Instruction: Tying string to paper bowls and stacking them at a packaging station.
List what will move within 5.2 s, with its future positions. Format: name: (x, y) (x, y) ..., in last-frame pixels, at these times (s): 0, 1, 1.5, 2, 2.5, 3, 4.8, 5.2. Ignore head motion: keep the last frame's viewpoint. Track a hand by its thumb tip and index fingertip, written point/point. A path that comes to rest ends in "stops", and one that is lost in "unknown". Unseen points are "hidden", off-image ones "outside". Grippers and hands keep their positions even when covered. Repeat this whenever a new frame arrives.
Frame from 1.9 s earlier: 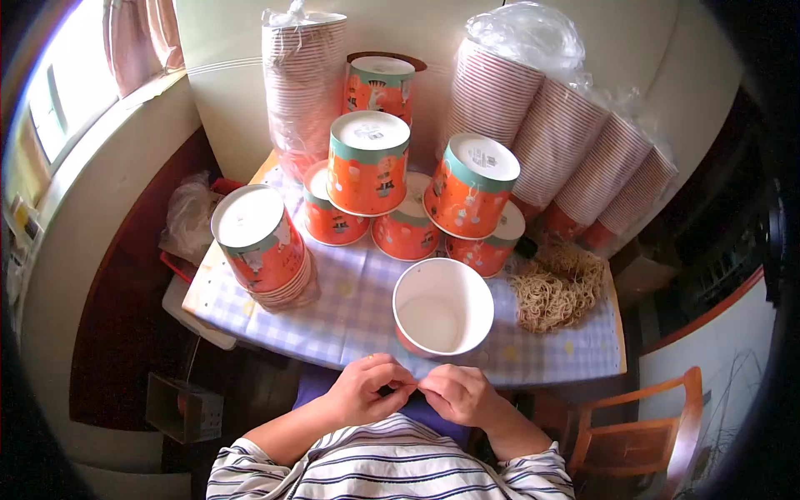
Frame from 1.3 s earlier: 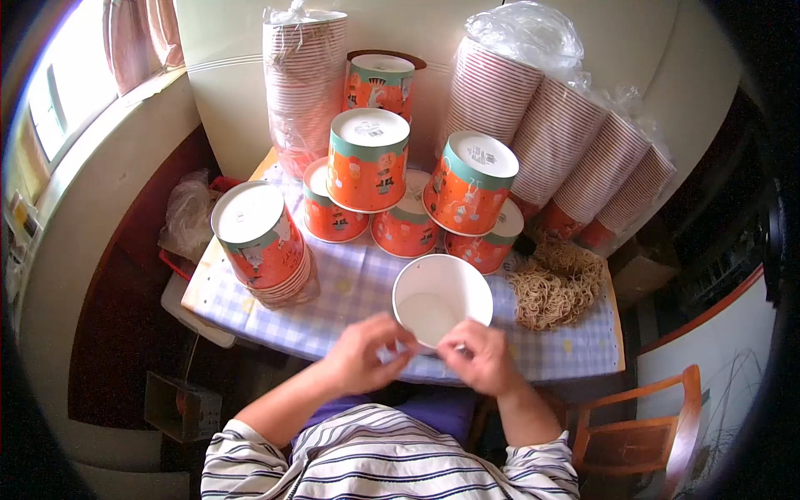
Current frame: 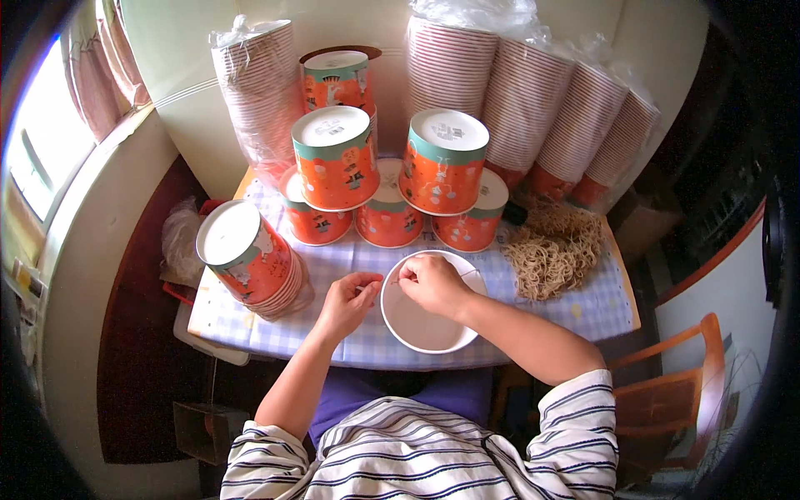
orange paper bowl with white interior: (432, 304) (432, 304) (433, 304) (406, 298) (411, 277) stops
piece of tan string: (399, 282) (391, 278) (401, 284) (380, 317) (397, 312) (392, 311) (389, 317) (389, 321)
left hand: (378, 283)/(382, 279) (381, 285)/(388, 274) (372, 292)/(374, 295) (347, 330)/(353, 334) (384, 330)/(390, 332) stops
right hand: (403, 280)/(407, 281) (398, 280)/(401, 280) (402, 301)/(408, 275) (408, 353)/(412, 329) (420, 329)/(430, 322) (404, 336)/(408, 332) (405, 337)/(405, 334) (400, 342)/(400, 338)

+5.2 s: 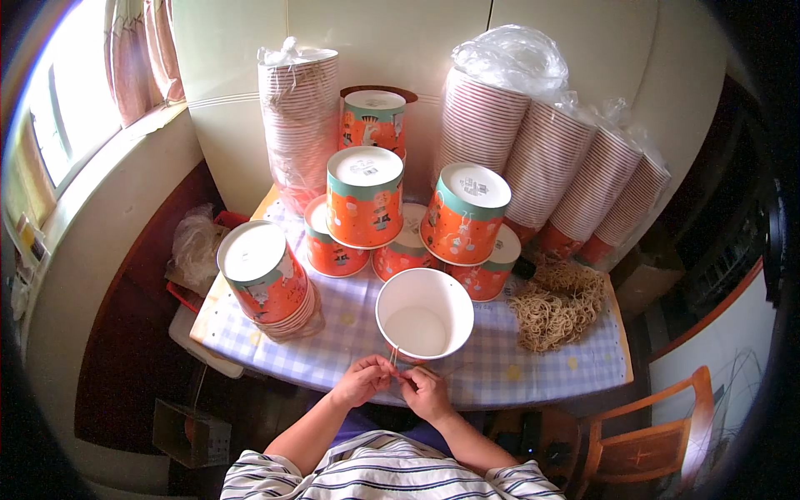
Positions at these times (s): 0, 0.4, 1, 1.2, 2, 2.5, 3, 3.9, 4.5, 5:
left hand: (384, 367)/(388, 366) (383, 366)/(388, 367) (380, 366)/(387, 367) (380, 366)/(387, 367) (381, 366)/(386, 367) (381, 366)/(386, 368) (380, 366)/(385, 368) (391, 389)/(390, 384) (386, 382)/(385, 364) (392, 372)/(396, 358)

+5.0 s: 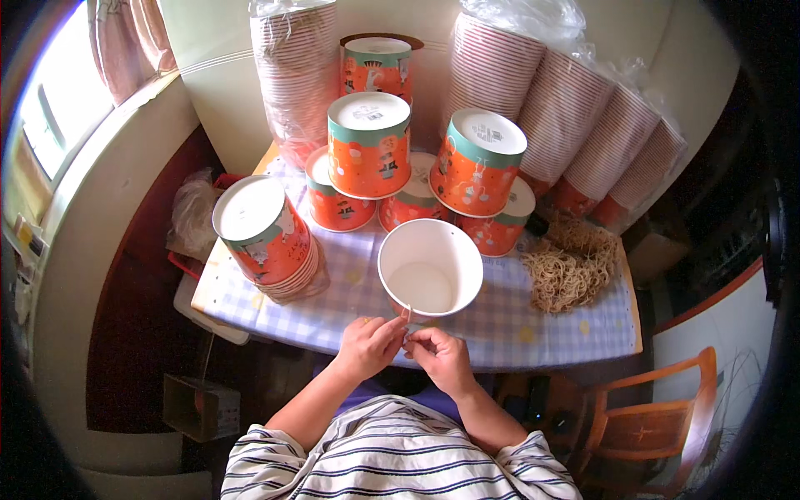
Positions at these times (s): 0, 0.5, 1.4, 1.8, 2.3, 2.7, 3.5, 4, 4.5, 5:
left hand: (401, 333)/(406, 318) (400, 336)/(398, 327) (399, 328)/(398, 332) (400, 330)/(398, 335) (400, 330)/(399, 328) (398, 335)/(398, 326) (394, 333)/(394, 330) (388, 327)/(388, 324) (390, 323)/(389, 321) (406, 329)/(403, 315)
right hand: (409, 345)/(409, 339) (412, 330)/(416, 325) (408, 324)/(408, 320) (408, 325)/(402, 323) (411, 323)/(405, 324) (411, 322)/(403, 324) (413, 317)/(403, 312) (411, 321)/(407, 317) (414, 321)/(413, 317) (412, 323)/(413, 322)

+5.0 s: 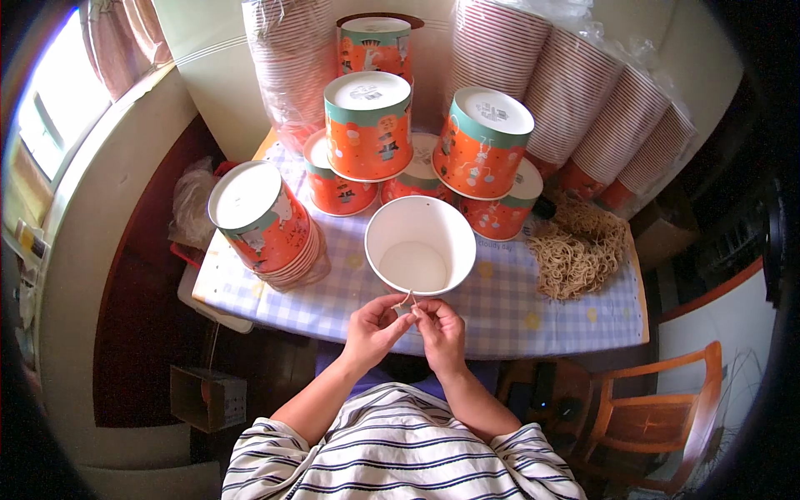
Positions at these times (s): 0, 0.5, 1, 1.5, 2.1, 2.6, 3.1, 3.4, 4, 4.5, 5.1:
left hand: (408, 316)/(406, 302) (402, 312)/(400, 310) (399, 311)/(397, 310) (398, 317)/(398, 309) (395, 317)/(397, 316) (396, 316)/(395, 318) (399, 321)/(398, 323) (396, 324)/(399, 325) (395, 329)/(397, 330) (405, 346)/(404, 347) (405, 352)/(400, 349)
right hand: (415, 310)/(416, 308) (420, 307)/(418, 304) (421, 305)/(418, 301) (416, 307)/(409, 310) (415, 308)/(409, 311) (415, 306)/(409, 310) (414, 305)/(409, 307) (418, 303)/(412, 303) (401, 321)/(399, 318) (412, 301)/(406, 300) (413, 298)/(409, 296)

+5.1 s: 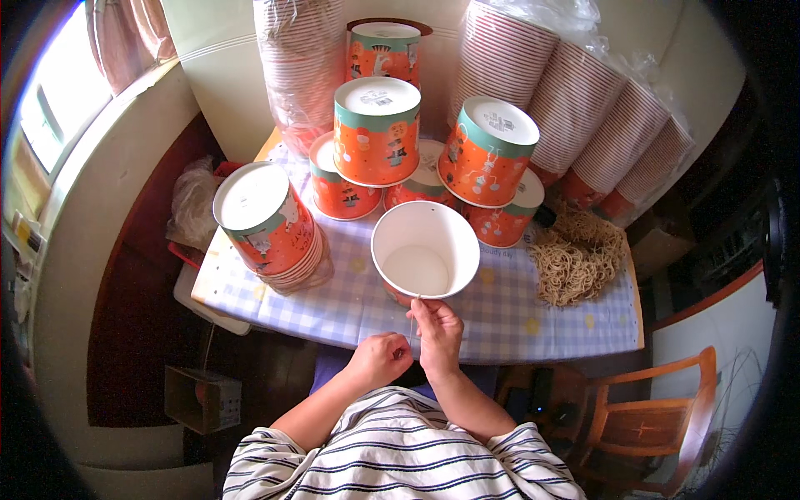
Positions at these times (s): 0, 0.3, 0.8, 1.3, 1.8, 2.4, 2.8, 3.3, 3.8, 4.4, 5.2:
orange paper bowl with white interior: (425, 251) (425, 251) (425, 251) (425, 251) (425, 251) (472, 261) stops
piece of tan string: (416, 306) (417, 305) (419, 303) (421, 302) (417, 339) (425, 331) (469, 331) (423, 347) (432, 366) (421, 347) (422, 354)
left hand: (407, 356)/(402, 353) (408, 357)/(401, 354) (410, 359)/(403, 356) (413, 361)/(411, 355) (408, 366)/(411, 365) (383, 354)/(386, 356) (406, 348)/(416, 358) (393, 354)/(406, 368) (414, 361)/(417, 374) (401, 334)/(415, 349) (409, 357)/(410, 360)
right hand: (417, 303)/(413, 301) (418, 300)/(413, 300) (419, 297)/(418, 297) (423, 299)/(421, 298) (427, 303)/(433, 284) (521, 294)/(517, 270) (401, 371)/(402, 333) (449, 340)/(451, 337) (416, 381)/(414, 332) (423, 349)/(424, 342) (423, 361)/(423, 355)

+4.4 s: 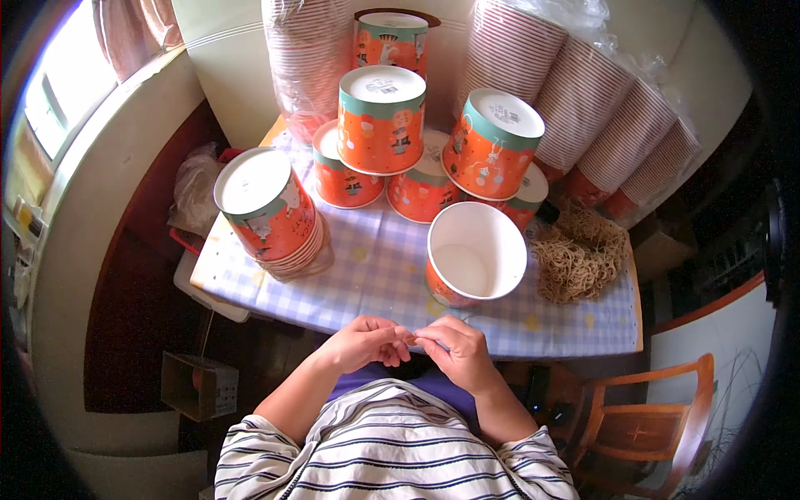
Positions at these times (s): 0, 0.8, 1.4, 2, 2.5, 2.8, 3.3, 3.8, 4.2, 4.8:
piece of tan string: (419, 337) (420, 345) (422, 339) (441, 262) (479, 278) (476, 281) (475, 280) (476, 280) (475, 279) (424, 255)
left hand: (399, 324)/(413, 340) (406, 348)/(407, 351) (411, 341)/(409, 339) (427, 263)/(427, 259) (415, 224)/(416, 221) (418, 223)/(419, 220) (420, 223)/(422, 221) (421, 224)/(423, 218) (422, 224)/(426, 216) (409, 256)/(409, 253)
right hand: (421, 340)/(422, 333) (420, 352)/(421, 346) (425, 346)/(429, 340) (454, 268)/(458, 258) (452, 226)/(456, 230) (450, 226)/(451, 229) (448, 224)/(450, 226) (447, 222)/(449, 227) (446, 223)/(448, 226) (418, 273)/(423, 257)

